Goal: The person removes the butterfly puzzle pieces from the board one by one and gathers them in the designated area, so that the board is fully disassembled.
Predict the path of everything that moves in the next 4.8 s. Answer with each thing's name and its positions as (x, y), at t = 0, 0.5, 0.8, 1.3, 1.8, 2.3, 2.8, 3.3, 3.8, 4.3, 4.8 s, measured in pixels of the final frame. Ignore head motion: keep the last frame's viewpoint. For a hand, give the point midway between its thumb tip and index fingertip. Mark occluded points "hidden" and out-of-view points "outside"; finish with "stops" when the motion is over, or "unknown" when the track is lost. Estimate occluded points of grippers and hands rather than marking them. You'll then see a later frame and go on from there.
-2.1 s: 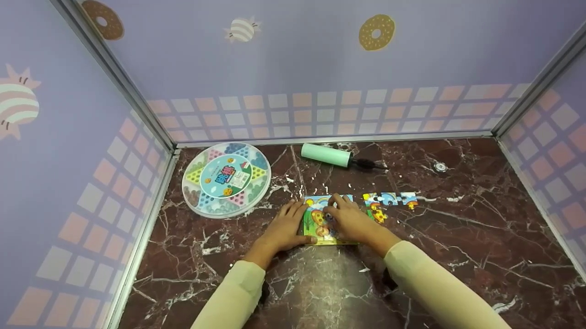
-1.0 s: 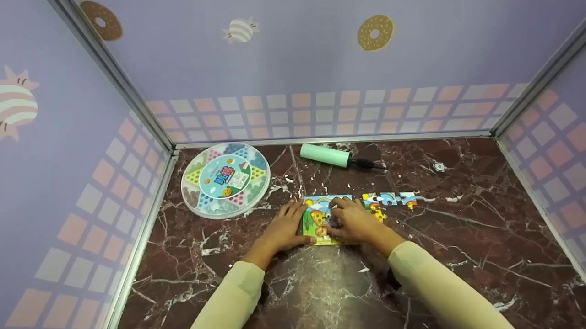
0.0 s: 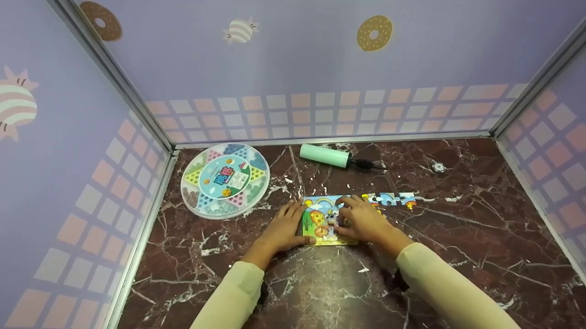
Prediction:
purple butterfly-body puzzle piece: (337, 218) (346, 220) (349, 219) (360, 219) (373, 219) (389, 219) (396, 219) stops
right hand: (335, 221) (339, 218) (340, 216) (350, 215) (362, 215) (378, 213) (389, 219) stops

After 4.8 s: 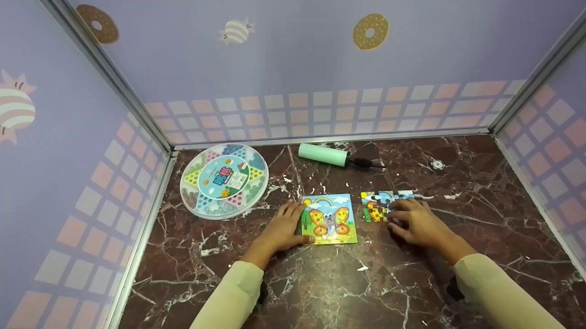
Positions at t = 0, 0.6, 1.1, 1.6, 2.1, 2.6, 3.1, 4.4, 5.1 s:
right hand: (384, 218) (363, 212) (343, 215) (336, 216) (335, 216) (336, 217) (333, 218) (334, 218) (342, 213)

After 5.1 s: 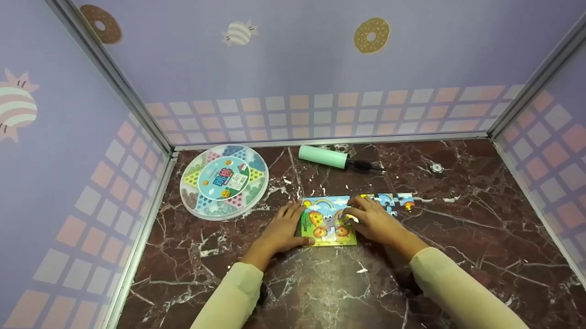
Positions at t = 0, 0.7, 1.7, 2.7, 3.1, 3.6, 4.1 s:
yellow wing edge puzzle piece: (351, 218) (371, 217) (407, 217) stops
right hand: (342, 215) (363, 212) (401, 212) (400, 211) (389, 206) (360, 208) (333, 221)

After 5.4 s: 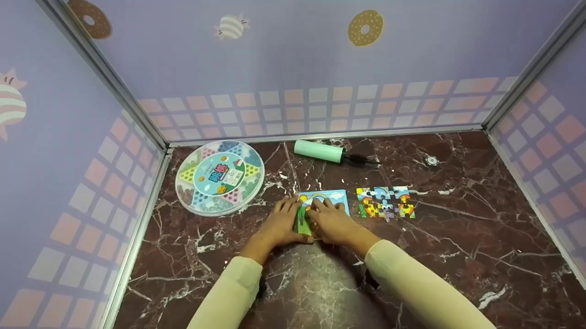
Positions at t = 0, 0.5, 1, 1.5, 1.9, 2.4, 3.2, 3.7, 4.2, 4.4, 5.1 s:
green corner puzzle piece: (305, 229) (305, 229) (304, 229) (304, 229) (304, 228) (305, 228) (314, 226) (328, 226) (343, 226) (349, 226) (368, 230)
right hand: (305, 223) (307, 219) (305, 219) (306, 221) (306, 221) (306, 223) (311, 217) (326, 221) (340, 220) (346, 219) (365, 223)

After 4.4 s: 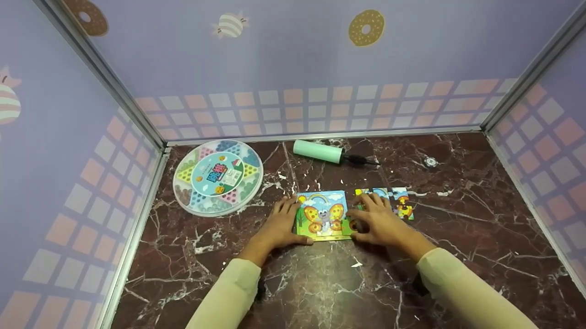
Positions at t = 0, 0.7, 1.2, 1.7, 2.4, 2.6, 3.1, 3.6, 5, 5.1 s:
green corner puzzle piece: (348, 228) (367, 232) (369, 232) (368, 232) (367, 232) (369, 227) stops
right hand: (345, 221) (364, 225) (364, 225) (364, 225) (361, 224) (353, 223) (333, 223) (320, 224) stops

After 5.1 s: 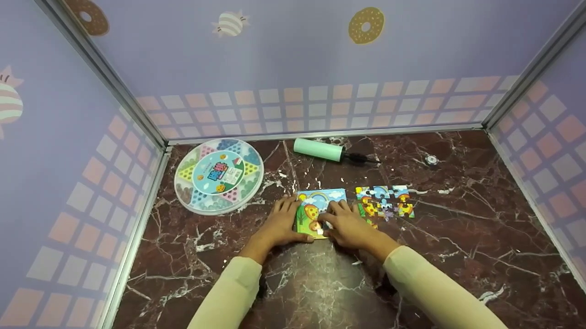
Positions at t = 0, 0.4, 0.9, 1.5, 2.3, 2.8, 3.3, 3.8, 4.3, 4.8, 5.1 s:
orange lower-wing puzzle piece: (317, 228) (317, 228) (317, 227) (316, 226) (316, 225) (321, 224) (341, 222) (357, 221) (374, 225) (379, 228) (379, 229)
right hand: (316, 223) (318, 223) (318, 223) (317, 223) (316, 222) (324, 219) (340, 217) (356, 221) (373, 224) (383, 228) (383, 229)

